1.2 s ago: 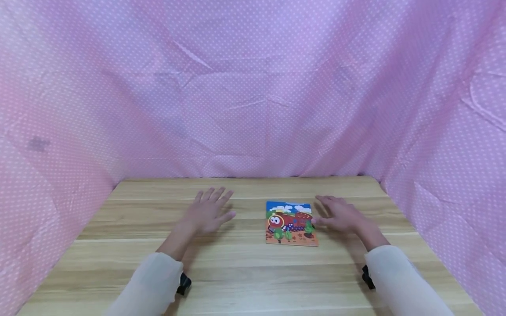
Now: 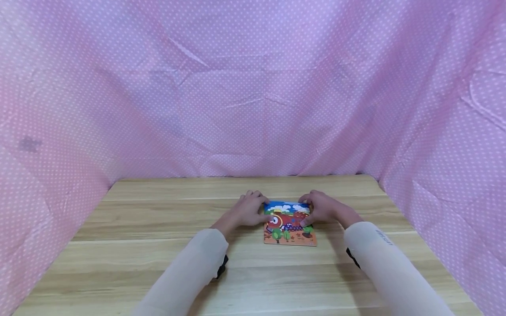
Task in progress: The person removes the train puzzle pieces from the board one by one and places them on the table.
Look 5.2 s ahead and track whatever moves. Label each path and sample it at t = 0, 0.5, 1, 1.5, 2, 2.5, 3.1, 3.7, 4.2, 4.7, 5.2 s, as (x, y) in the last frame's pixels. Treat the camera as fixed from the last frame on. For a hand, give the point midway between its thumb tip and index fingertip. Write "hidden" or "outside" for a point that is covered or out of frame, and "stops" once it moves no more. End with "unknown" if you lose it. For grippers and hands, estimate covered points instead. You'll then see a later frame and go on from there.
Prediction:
puzzle corner piece with sky, green hill and chimney: (273, 209) (273, 209) (273, 209) (273, 209) (273, 208) (274, 206) (274, 205) (258, 205) (245, 205) (228, 204) (211, 203)
left hand: (270, 211) (271, 212) (270, 213) (270, 212) (271, 209) (269, 206) (266, 204) (251, 202) (237, 202) (219, 201) (202, 199)
right hand: (298, 214) (292, 214) (287, 220) stops

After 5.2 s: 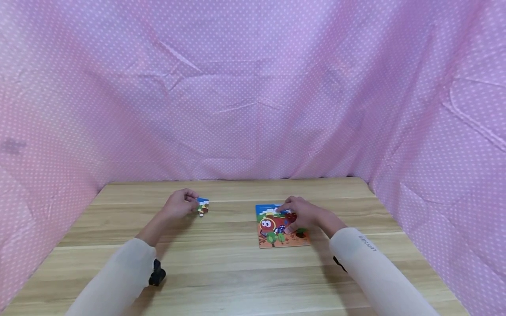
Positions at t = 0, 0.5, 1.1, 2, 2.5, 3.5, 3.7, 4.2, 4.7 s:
puzzle corner piece with sky, green hill and chimney: (203, 206) (188, 209) (181, 208) (185, 209) stops
left hand: (194, 203) (178, 206) (170, 207) (181, 204) (197, 201) (249, 207) (259, 211) (271, 217) (272, 217)

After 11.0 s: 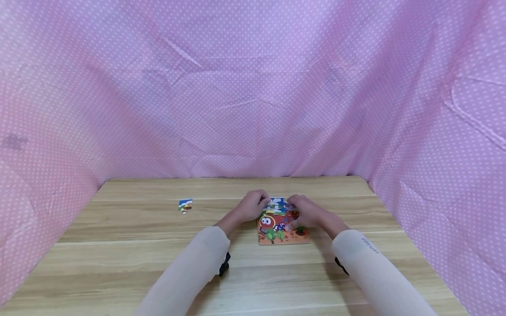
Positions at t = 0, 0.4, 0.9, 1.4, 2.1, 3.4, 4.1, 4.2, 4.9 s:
puzzle edge piece with blue sky and white clouds: (276, 203) (270, 200) (261, 201) (249, 201) (230, 202) (210, 201) stops
left hand: (268, 202) (262, 201) (252, 201) (241, 202) (219, 203) (197, 202) (198, 203) (198, 203) (221, 199)

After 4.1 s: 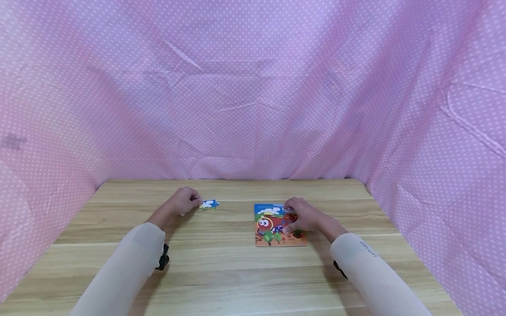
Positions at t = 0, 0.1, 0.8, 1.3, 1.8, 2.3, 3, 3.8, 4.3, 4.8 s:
left hand: (197, 205) (197, 204) (220, 201) (241, 206) (258, 212) (271, 215) (279, 217) (283, 218) stops

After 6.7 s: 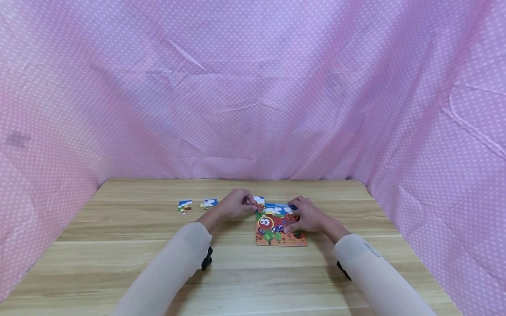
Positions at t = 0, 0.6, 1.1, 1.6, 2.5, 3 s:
puzzle corner piece with cloud and red train car: (259, 204) (240, 201) (235, 201) (233, 203) (234, 203) hidden
left hand: (253, 209) (234, 206) (227, 207) (226, 208) (229, 207) (240, 210)

